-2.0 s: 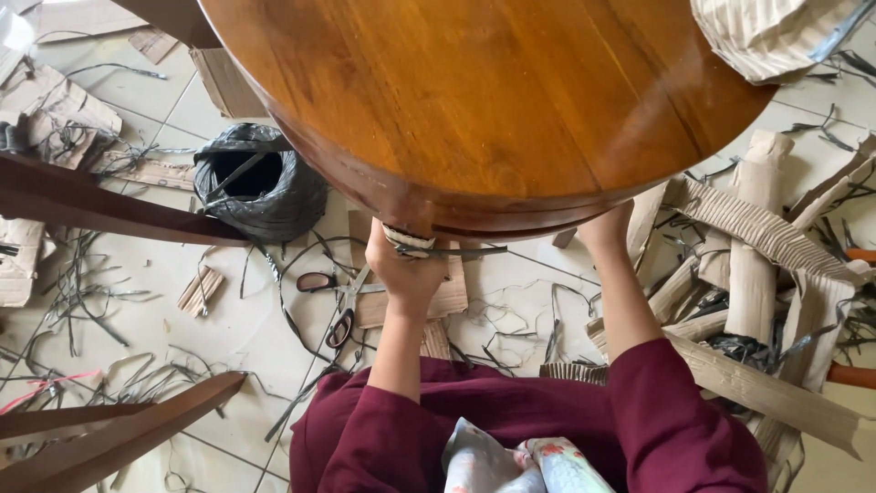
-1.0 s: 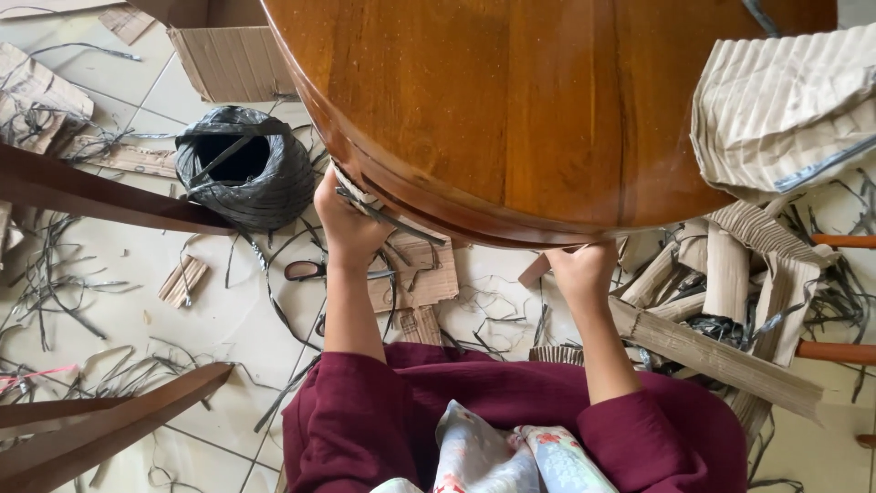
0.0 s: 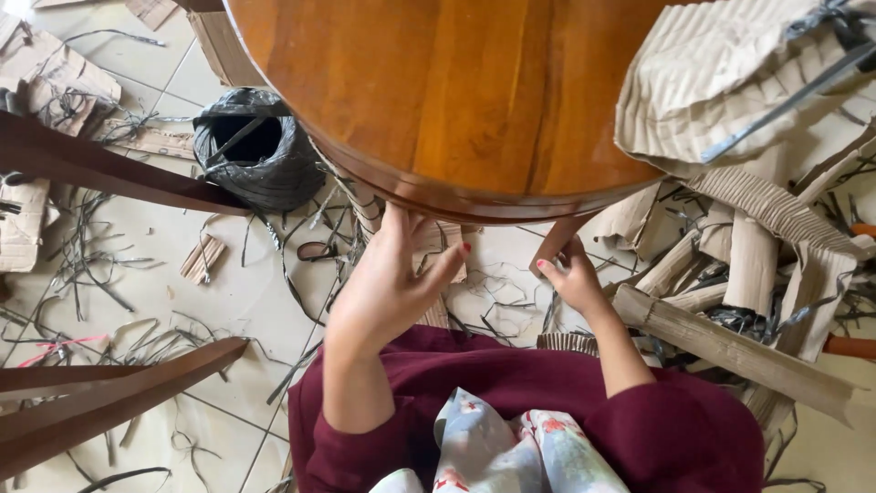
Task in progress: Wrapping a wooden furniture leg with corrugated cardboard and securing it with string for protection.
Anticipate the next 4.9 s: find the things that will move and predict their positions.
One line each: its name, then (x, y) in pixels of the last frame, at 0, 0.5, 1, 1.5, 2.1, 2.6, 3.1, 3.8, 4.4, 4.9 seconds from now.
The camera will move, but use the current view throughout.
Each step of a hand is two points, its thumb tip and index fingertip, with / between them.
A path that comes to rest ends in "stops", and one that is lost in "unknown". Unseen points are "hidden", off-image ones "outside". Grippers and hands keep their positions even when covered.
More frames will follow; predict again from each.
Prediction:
round wooden table: (486, 93) (454, 73) (420, 63) (400, 57) (416, 56) (416, 56) (416, 56) (416, 56) (416, 56) (435, 76)
long folded corrugated cardboard piece: (731, 351) (731, 351) (731, 351) (731, 351) (841, 359) (800, 361) (829, 349) (653, 320) (520, 247) (514, 223)
left hand: (463, 260)/(418, 167) (437, 192)/(389, 145) (357, 165)/(305, 124) (420, 200)/(432, 175) (606, 377)/(627, 352) (624, 339)/(622, 302) (608, 329)/(615, 313) (564, 309)/(526, 216) (517, 248)/(492, 229) (530, 234)/(498, 192)
right hand: (537, 263)/(557, 235) (513, 269)/(551, 240) (464, 251)/(499, 228) (575, 308)/(584, 286) (667, 338)/(664, 323) (641, 343)/(645, 327) (668, 315)/(669, 308) (567, 281)/(578, 264) (553, 212)/(560, 210) (669, 115)/(630, 87)

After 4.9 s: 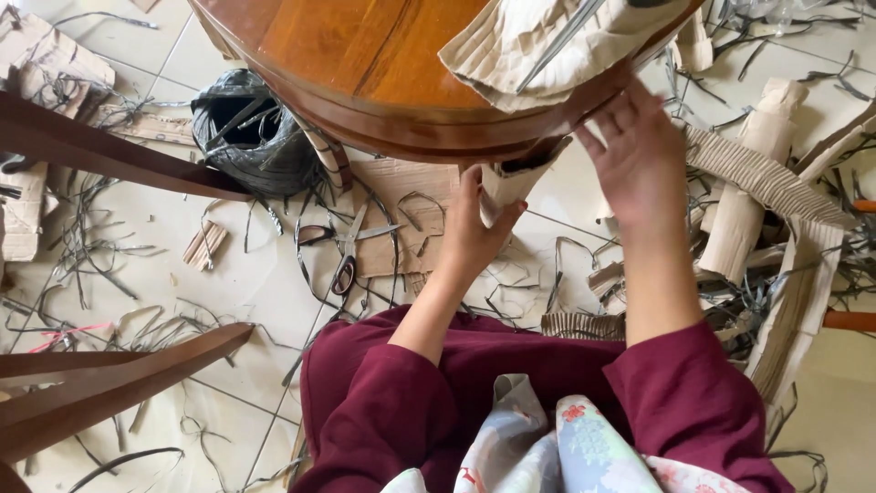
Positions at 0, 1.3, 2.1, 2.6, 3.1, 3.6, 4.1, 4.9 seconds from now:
round wooden table: (431, 62) (508, 58) (529, 102) stops
long folded corrugated cardboard piece: (506, 192) (503, 217) (498, 226) stops
left hand: (525, 208)/(494, 168) (517, 233)/(501, 171) (472, 309)/(453, 261) (491, 313)/(474, 286) (545, 301)/(535, 279) (551, 273)/(552, 273) (548, 296)/(547, 297) (553, 263)/(556, 260)
right hand: (651, 86)/(614, 62) (673, 139)/(650, 131) (555, 287)/(559, 289) (548, 287)/(549, 293) (552, 280)/(551, 280) (542, 315)/(543, 301) (573, 260)/(565, 263) (553, 286)/(551, 283)

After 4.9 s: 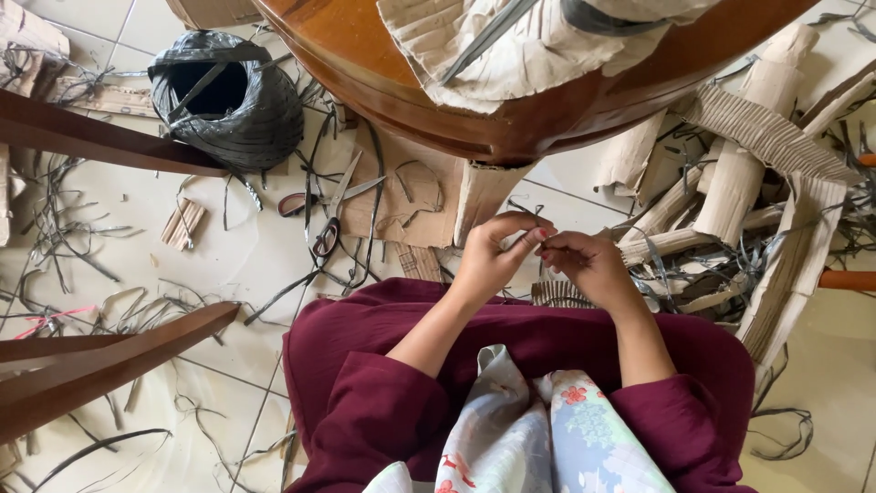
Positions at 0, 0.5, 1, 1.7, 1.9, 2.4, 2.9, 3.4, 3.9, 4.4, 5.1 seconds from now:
long folded corrugated cardboard piece: (483, 193) (483, 193) (483, 193) (488, 182) (491, 186) (471, 179) stops
short black plastic string: (539, 230) (517, 215) (517, 204) (527, 165) (525, 170) (520, 179) (497, 236) (532, 176) (524, 173) (496, 213) (490, 224)
left hand: (544, 233)/(547, 229) (530, 228)/(535, 226) (453, 186)/(461, 183) (491, 188)/(462, 130) (494, 193)/(473, 135) (487, 179)/(446, 158) (479, 187)/(485, 192) (460, 167)/(442, 112) (449, 167)/(451, 164) (493, 234)/(495, 230) (508, 207)/(526, 198)
right hand: (544, 255)/(543, 252) (555, 246)/(552, 202) (594, 223)/(589, 225) (554, 154)/(539, 153) (539, 149)/(527, 149) (542, 185)/(543, 187) (529, 209)/(519, 195) (546, 150)/(530, 157) (558, 168)/(548, 168) (538, 197)/(528, 195) (512, 237)/(498, 235)

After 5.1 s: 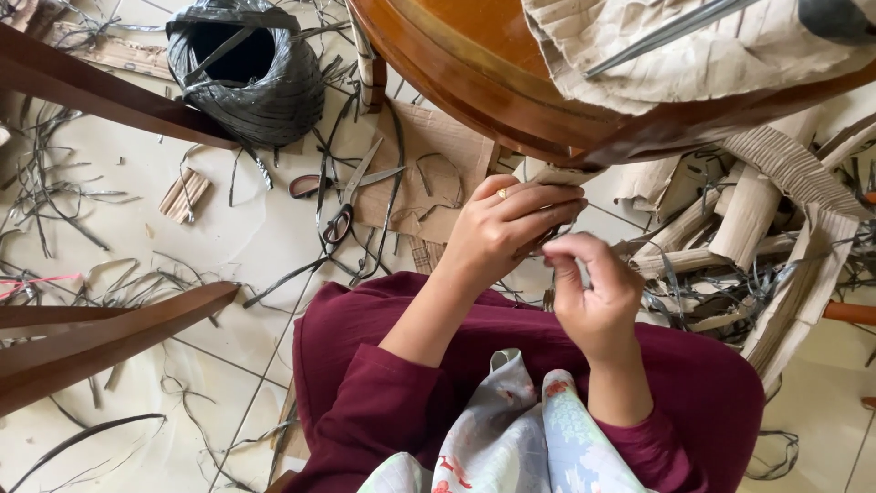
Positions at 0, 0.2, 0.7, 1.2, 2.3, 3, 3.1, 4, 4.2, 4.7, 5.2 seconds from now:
short black plastic string: (558, 233) (572, 231) (539, 198) (547, 233) (560, 210) (568, 196) (575, 193) (560, 200) (564, 202) (527, 209) (560, 186)
left hand: (563, 215)/(582, 206) (561, 208)/(578, 206) (551, 208)/(573, 204) (560, 209)/(572, 200) (551, 203)/(546, 207) (546, 213)/(558, 234) (553, 214)/(551, 231) (503, 194)/(536, 214) (509, 198)/(536, 217) (504, 145)/(521, 160) (501, 134)/(511, 150)
right hand: (560, 245)/(546, 242) (551, 272)/(548, 271) (554, 267)/(557, 253) (524, 260)/(526, 282) (558, 222)/(574, 211) (585, 208)/(595, 200) (595, 213)/(598, 195) (622, 194)/(619, 200) (630, 197)/(632, 202) (516, 238)/(503, 251) (600, 212)/(597, 209)

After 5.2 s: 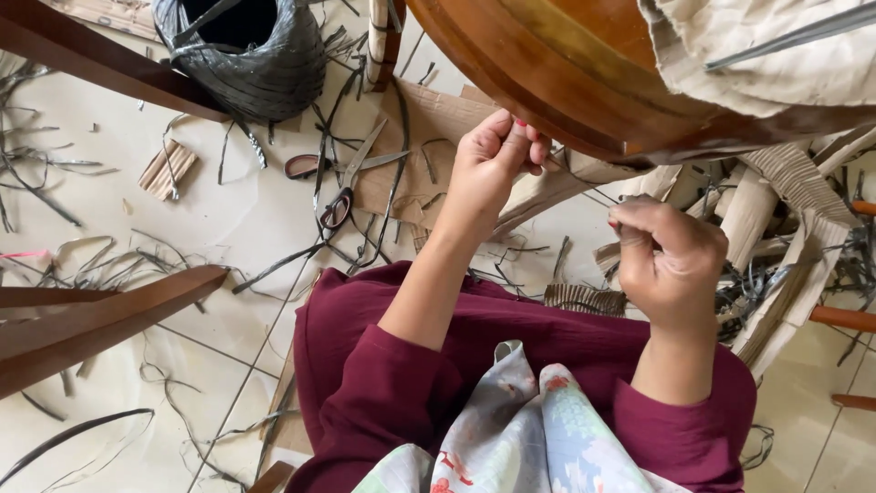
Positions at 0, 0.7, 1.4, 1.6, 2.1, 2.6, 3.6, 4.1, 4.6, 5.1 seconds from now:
short black plastic string: (582, 181) (567, 170) (576, 188) (566, 201) (553, 176) (540, 174) (558, 162) (553, 176) stops
left hand: (525, 121)/(533, 139) (567, 177)/(556, 157) (558, 176)/(554, 163) (571, 176)/(559, 166) (549, 180)/(550, 177) (546, 175)/(550, 180) (555, 180)/(540, 133) (543, 170)/(549, 162) (545, 199)/(539, 132) (542, 192)/(523, 115)
right hand: (618, 211)/(618, 208) (578, 169)/(598, 191) (585, 223)/(594, 214) (561, 223)/(569, 228) (549, 182)/(553, 168) (543, 179)/(550, 177) (572, 169)/(572, 174) (564, 179)/(561, 187) (558, 186)/(553, 192) (557, 187)/(553, 187)

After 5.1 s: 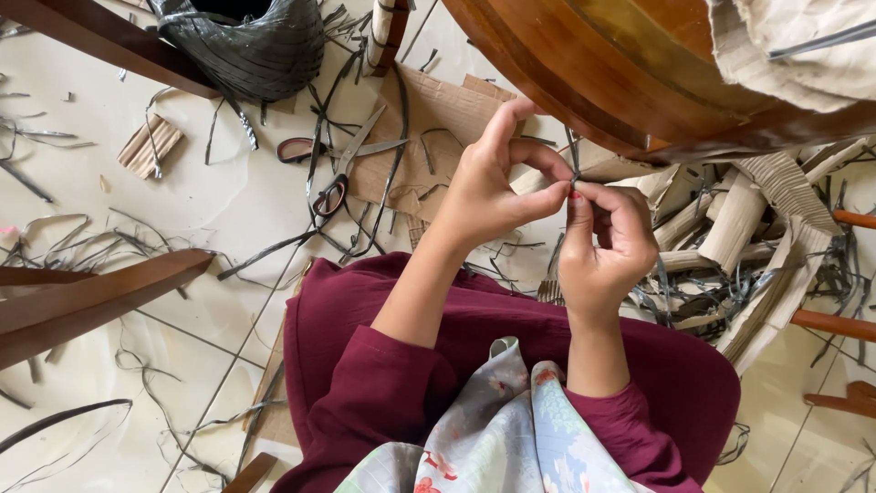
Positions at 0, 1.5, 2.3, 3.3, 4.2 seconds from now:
short black plastic string: (556, 255) (556, 255) (526, 243) (516, 261) (588, 178)
left hand: (565, 191)/(552, 108) (555, 177)/(543, 143) (492, 263)/(492, 242) (504, 279)/(523, 264) (511, 144)/(516, 164)
right hand: (579, 186)/(576, 186) (646, 237)/(654, 229) (533, 246)/(532, 247) (554, 239)/(536, 242) (609, 167)/(605, 166)

